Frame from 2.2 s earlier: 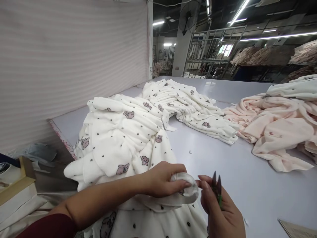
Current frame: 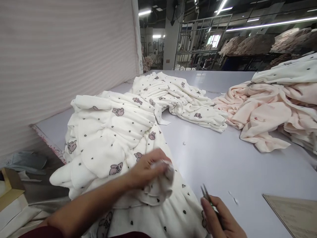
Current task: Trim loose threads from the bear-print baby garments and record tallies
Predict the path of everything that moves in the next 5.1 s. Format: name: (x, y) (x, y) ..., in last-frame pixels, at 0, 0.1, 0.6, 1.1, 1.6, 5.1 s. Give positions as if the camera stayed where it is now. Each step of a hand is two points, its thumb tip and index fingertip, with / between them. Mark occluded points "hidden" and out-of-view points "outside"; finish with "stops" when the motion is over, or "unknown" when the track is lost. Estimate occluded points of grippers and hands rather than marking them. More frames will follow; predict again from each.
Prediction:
green thread snips: hidden hidden (243, 219) (248, 221) (230, 204) hidden
white bear-print baby garment: (141, 185) (132, 175) (103, 141) stops
white bear-print baby garment: (166, 215) (166, 215) (166, 215) (164, 187) (157, 194) (151, 173)
left hand: (168, 163)/(170, 163) (145, 136)/(152, 139) unknown

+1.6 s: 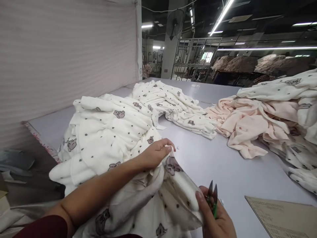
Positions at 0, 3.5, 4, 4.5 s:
white bear-print baby garment: (151, 192) (146, 172) (146, 171) (108, 150)
left hand: (175, 150)/(176, 156) (190, 196)/(188, 196) (184, 198)/(180, 193) (106, 121)/(100, 99)

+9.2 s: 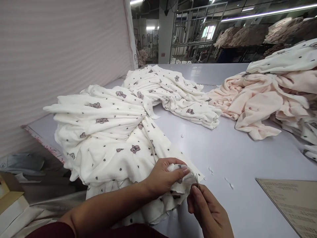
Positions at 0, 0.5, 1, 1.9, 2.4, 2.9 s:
green thread snips: (198, 184) (197, 183) (192, 182) (194, 181) (206, 184) (218, 187)
white bear-print baby garment: (138, 160) (137, 158) (135, 158) (134, 157) (101, 133) (101, 133)
white bear-print baby garment: hidden hidden hidden (175, 164) (175, 164) (157, 167)
left hand: (192, 169)/(186, 168) (191, 169)/(187, 170) (185, 164)/(184, 167) (158, 155)/(158, 157) (168, 166)/(170, 148) (191, 167)/(181, 166)
right hand: (194, 186)/(194, 208) (194, 183)/(196, 210) (187, 184)/(188, 199) (192, 184)/(194, 208) unknown

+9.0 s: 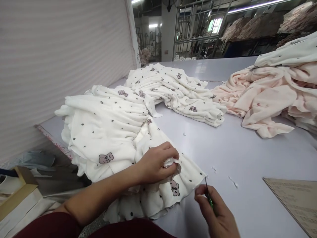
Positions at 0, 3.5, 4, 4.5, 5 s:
green thread snips: (208, 192) hidden hidden (148, 171) (209, 160)
white bear-print baby garment: (151, 162) (145, 166) (120, 157) (105, 131) (104, 133)
white bear-print baby garment: hidden hidden (149, 168) (149, 168) (147, 161)
left hand: (173, 164)/(177, 163) (165, 173)/(168, 171) (113, 127)/(115, 133) (86, 97)/(89, 96) (88, 115)/(85, 116)

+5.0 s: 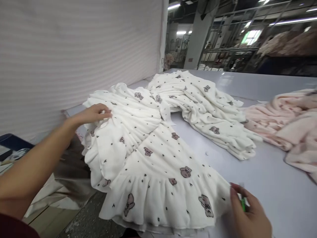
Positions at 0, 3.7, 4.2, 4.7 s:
green thread snips: (243, 200) hidden hidden (219, 229)
white bear-print baby garment: (166, 178) (155, 186) (131, 152) (131, 152)
white bear-print baby garment: hidden (198, 218) (178, 194) (172, 199)
left hand: (112, 113)/(109, 113) (157, 152)/(157, 159) (207, 234)/(200, 207) (198, 190)/(191, 191)

